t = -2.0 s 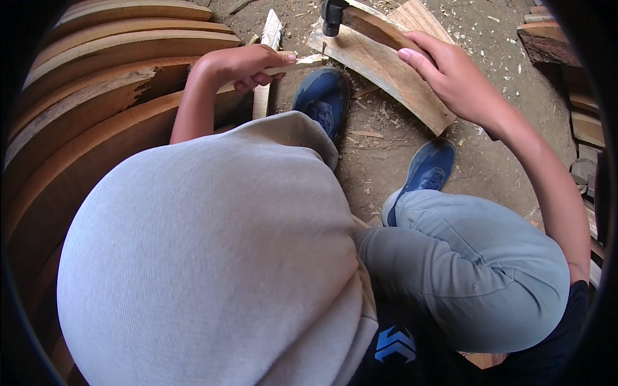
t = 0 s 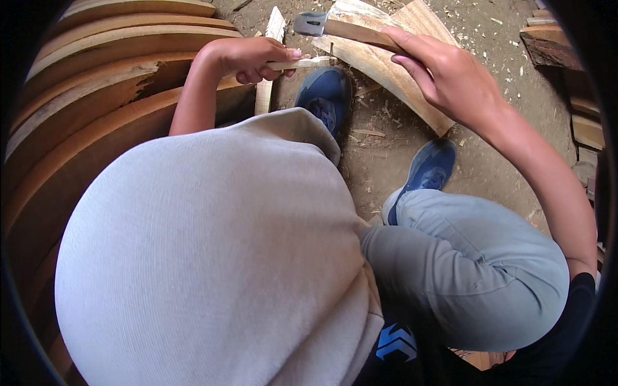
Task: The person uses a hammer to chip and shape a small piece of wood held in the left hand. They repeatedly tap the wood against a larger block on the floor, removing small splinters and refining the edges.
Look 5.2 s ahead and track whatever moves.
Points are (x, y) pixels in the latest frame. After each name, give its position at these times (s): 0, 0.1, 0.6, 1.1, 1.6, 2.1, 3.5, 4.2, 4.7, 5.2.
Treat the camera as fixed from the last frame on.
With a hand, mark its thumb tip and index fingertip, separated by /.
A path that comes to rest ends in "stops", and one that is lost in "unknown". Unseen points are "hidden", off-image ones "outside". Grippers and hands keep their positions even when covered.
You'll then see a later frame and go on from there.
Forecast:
claw hammer with wooden handle: (365, 35) (370, 45) (369, 40) (390, 17) (377, 47) (401, 31) (380, 27) (384, 48) (385, 45) (402, 32)
small wooden stick with nail: (286, 66) (285, 67) (285, 69) (285, 69) (279, 59) (281, 17) (314, 18) (316, 20) (299, 31) (284, 23)
left hand: (304, 57)/(282, 78) (303, 57)/(282, 79) (303, 57)/(283, 80) (299, 63)/(287, 81) (261, 64)/(275, 32) outside outside outside (298, 14)/outside outside
right hand: (401, 62)/(389, 39) (400, 62)/(387, 40) (405, 54)/(386, 34) (419, 45)/(415, 20) (400, 66)/(392, 44) (419, 57)/(418, 38) (408, 60)/(401, 29) (408, 70)/(401, 45) (408, 68)/(402, 44) (422, 64)/(422, 41)

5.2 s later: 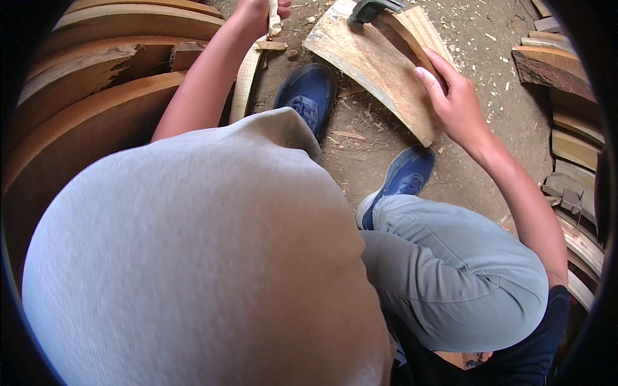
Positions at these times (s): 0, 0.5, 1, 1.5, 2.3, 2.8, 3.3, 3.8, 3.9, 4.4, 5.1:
claw hammer with wooden handle: (401, 37) (403, 37) (392, 37) (387, 32) (392, 73) (393, 72) (407, 70) (455, 43) (453, 42) (426, 38) (420, 49)
small wooden stick with nail: (274, 14) (307, 11) (308, 12) (305, 13) (295, 10) (322, 10) (333, 14) (341, 10) (319, 8) (318, 9) (309, 7)
right hand: (417, 72)/(419, 49) (418, 70)/(420, 47) (409, 70)/(406, 36) (407, 68)/(403, 38) (415, 89)/(403, 63) (407, 87)/(401, 58) (426, 82)/(425, 59) (468, 69)/(461, 64) (465, 70)/(456, 72) (444, 66)/(447, 51) (438, 73)/(442, 54)

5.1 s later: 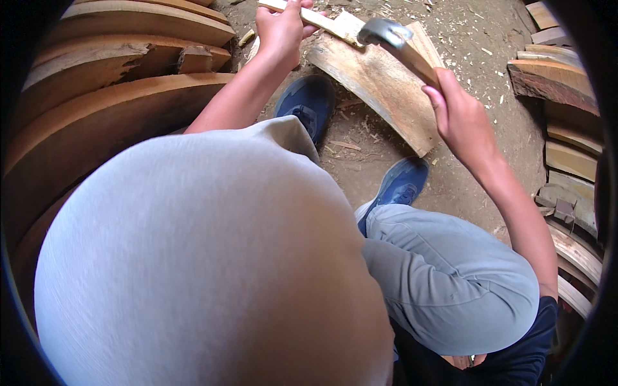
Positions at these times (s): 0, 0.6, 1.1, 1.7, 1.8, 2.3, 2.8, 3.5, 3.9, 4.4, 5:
claw hammer with wooden handle: (417, 64) (422, 49) (419, 52) (435, 49) (432, 57) (414, 85) (414, 88) (442, 93) (442, 93) (442, 93) (416, 90)
small wooden stick with nail: (314, 19) (312, 20) (312, 22) (313, 17) (315, 16) outside outside outside outside (352, 30) (327, 39)
left hand: outside/(291, 3) outside/(293, 5) outside/(290, 5) outside outside outside outside outside outside outside/(350, 7) (338, 31)/(332, 53)
right hand: (433, 87)/(438, 69) (431, 78)/(436, 75) (431, 75)/(440, 72) (442, 70)/(447, 72) (437, 78)/(442, 79) (424, 105)/(430, 95) (418, 100)/(426, 77) (391, 78)/(386, 65) (388, 69)/(379, 46) (428, 53)/(419, 31) (416, 111)/(429, 80)

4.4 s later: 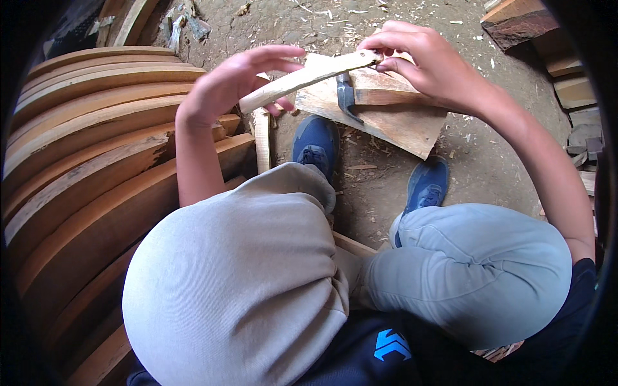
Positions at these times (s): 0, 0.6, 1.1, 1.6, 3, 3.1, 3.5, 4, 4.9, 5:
claw hammer with wooden handle: (391, 97) (394, 98) (393, 86) (443, 55) (474, 96) (465, 103) (449, 102) (467, 77) (480, 74) (489, 80)
small wooden stick with nail: (309, 76) (306, 83) (308, 83) (352, 86) (374, 87) stops
left hand: (260, 46)/(303, 54) (311, 73)/(316, 93) (314, 70)/(321, 94) (359, 88)/(350, 79) (378, 98)/(376, 81) stops
right hand: (381, 62)/(365, 46) (407, 116)/(407, 81) (413, 96)/(416, 80) (458, 70)/(450, 78) (477, 118)/(476, 106) (467, 124)/(469, 113) (464, 120)/(464, 113) (471, 107)/(474, 108) (487, 100)/(486, 100) (493, 105)/(489, 101)

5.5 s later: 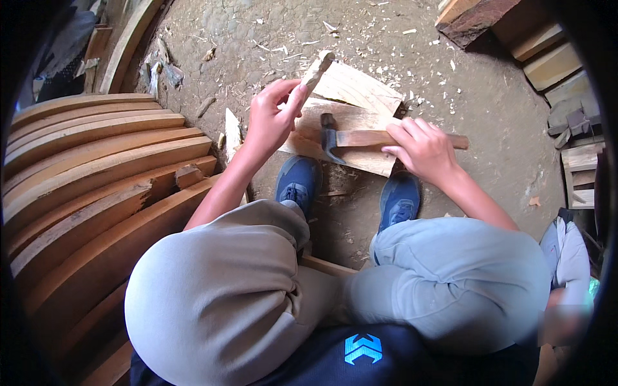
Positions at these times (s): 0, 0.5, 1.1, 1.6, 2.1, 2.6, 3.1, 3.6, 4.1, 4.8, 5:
small wooden stick with nail: (306, 85) (343, 114) (344, 118) (335, 98) outside outside outside outside outside outside outside
left hand: (304, 89)/(305, 87) (338, 110)/(337, 133) (344, 108)/(349, 129) (334, 87)/(337, 114) unknown
right hand: (389, 151)/(393, 131) (374, 93)/(370, 83) (379, 86)/(377, 84) (385, 81)/(377, 56) unknown

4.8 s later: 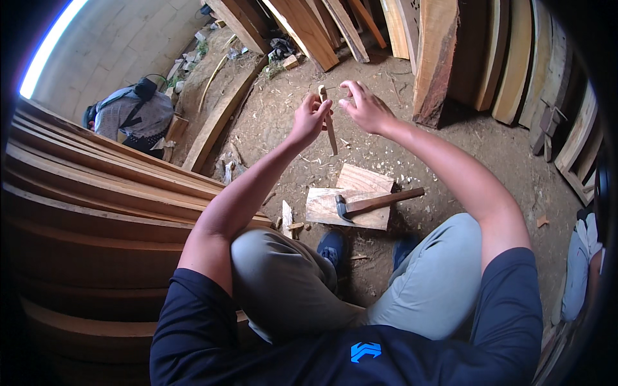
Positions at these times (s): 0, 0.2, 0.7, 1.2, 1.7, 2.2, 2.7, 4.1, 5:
claw hammer with wooden handle: (374, 202) (374, 202) (374, 202) (374, 202) (374, 202) (372, 204) (365, 195) (373, 169) (363, 169)
small wooden stick with nail: (328, 120) (332, 126) (340, 127) (342, 129) (325, 134) (298, 193) (305, 174) (335, 163) (337, 156)
left hand: (330, 100)/(326, 103) (337, 109)/(333, 108) (344, 109)/(342, 113) (345, 111)/(344, 115) (332, 115)/(329, 122) (313, 188)/(311, 186) (315, 175)/(314, 174) (339, 166)/(329, 162) (337, 157)/(338, 151)
right hand: (341, 102)/(343, 87) (342, 101)/(344, 93) (348, 101)/(355, 95) (350, 101)/(361, 98) (355, 129)/(363, 113) (394, 215)/(382, 191) (393, 190)/(389, 187) (380, 177)/(383, 173) (374, 177)/(379, 173)

